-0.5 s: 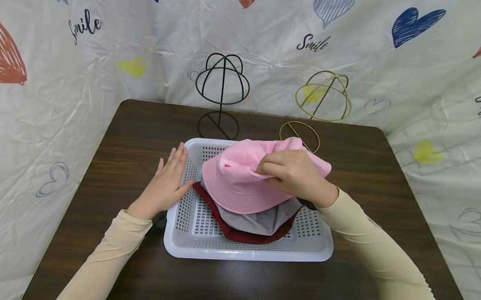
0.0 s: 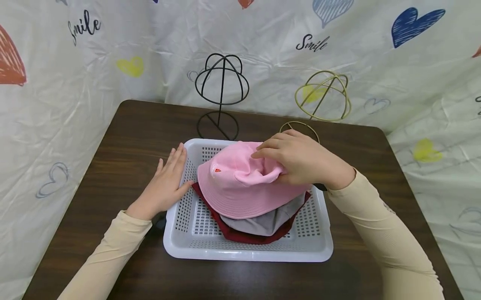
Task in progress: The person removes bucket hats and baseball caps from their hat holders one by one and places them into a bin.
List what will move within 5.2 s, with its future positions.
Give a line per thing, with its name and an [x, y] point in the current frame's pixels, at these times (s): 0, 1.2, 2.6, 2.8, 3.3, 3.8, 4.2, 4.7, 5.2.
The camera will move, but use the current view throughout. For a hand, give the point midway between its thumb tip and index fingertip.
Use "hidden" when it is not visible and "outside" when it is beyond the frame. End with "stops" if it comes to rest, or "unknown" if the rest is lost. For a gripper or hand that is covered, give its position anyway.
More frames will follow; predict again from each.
pink bucket hat: [250, 178] [249, 156] [249, 170] [248, 179] [249, 189] [252, 192] [251, 196] [250, 198] [246, 192]
right hand: [270, 169] [280, 133] [266, 176] [262, 194] [262, 225] [211, 187] [211, 191] [212, 195] [295, 183]

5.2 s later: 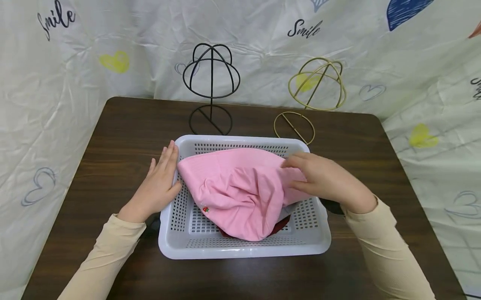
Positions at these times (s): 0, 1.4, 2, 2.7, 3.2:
right hand: [290, 178] [252, 169] [226, 187] [210, 194] [207, 198]

